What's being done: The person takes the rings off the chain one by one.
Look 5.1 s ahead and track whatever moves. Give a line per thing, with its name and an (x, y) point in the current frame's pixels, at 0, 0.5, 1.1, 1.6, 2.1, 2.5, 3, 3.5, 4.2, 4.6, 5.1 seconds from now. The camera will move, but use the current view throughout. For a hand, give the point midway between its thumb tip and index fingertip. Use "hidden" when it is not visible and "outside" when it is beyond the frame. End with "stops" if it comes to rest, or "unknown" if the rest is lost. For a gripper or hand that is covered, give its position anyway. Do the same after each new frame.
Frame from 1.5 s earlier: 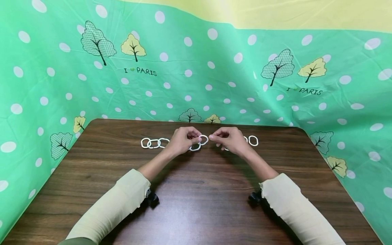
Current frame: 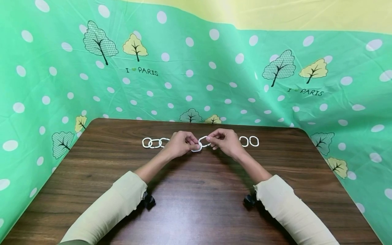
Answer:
white plastic ring chain: (169, 144) (170, 144) (179, 143) (178, 143) (179, 143) (179, 143) (187, 144) (188, 145) stops
white plastic ring: (205, 141) (205, 140) (207, 139) (206, 139) (207, 140) (213, 138) (222, 141) (223, 141) (220, 142) hidden hidden
white plastic ring: (196, 146) (196, 145) (200, 143) (200, 142) (201, 142) (200, 141) (201, 137) (204, 134) stops
left hand: (205, 146) (206, 151) (206, 146) (205, 145) (205, 145) (205, 144) (205, 137) (209, 134) stops
right hand: (213, 139) (214, 137) (217, 140) (215, 140) (216, 140) (223, 139) (230, 143) (234, 143) (226, 143) (217, 142) (211, 143)

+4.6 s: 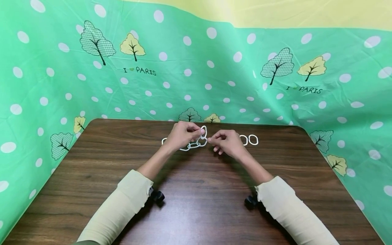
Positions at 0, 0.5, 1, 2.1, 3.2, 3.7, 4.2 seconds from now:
left hand: (209, 133) (210, 134) (209, 135) (206, 146) (205, 139) stops
right hand: (215, 141) (210, 142) (208, 143) (212, 141) (215, 139) stops

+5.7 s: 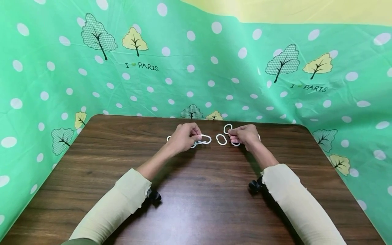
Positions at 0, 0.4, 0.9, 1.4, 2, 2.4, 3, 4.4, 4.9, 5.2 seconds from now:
white plastic ring: (205, 139) (206, 137) (206, 134) (204, 132) (205, 130) (207, 130) (209, 135) (207, 140) (216, 139) (219, 141)
right hand: (235, 132) (234, 133) (224, 136) (213, 135) (212, 134) (214, 133) (215, 134) (215, 139) (223, 139) (226, 141)

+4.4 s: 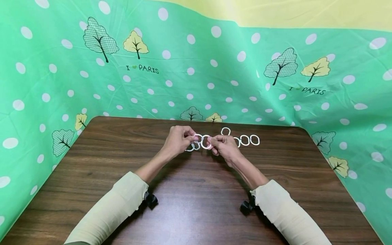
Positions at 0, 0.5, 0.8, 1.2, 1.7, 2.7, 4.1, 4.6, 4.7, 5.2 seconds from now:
white plastic ring: (207, 142) (215, 141) (218, 143) (213, 145) stops
left hand: (203, 138) (201, 139) (202, 139) (203, 140) (207, 138) (206, 136) (205, 138) (208, 148) (208, 149) (203, 145)
right hand: (214, 141) (222, 141) (226, 143) (220, 145) (219, 144) (215, 143) (209, 131) (211, 133) (211, 133) (213, 135)

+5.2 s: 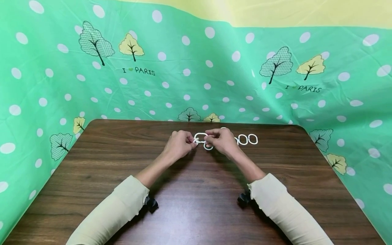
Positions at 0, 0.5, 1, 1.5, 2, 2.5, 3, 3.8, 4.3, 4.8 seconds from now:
white plastic ring: (201, 137) (202, 138) (201, 134) (201, 133) (205, 130) stops

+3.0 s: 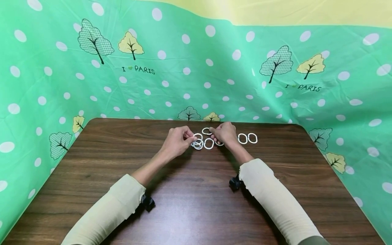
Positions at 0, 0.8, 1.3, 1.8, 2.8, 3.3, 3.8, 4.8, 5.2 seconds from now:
white plastic ring: (197, 138) (196, 135) (196, 135) (198, 134) (201, 131) (201, 132) (206, 127) (198, 140) (198, 140)
right hand: (217, 132) (211, 137) (203, 132) (205, 129) (211, 129) (209, 132) (215, 127) (210, 138) (208, 132)

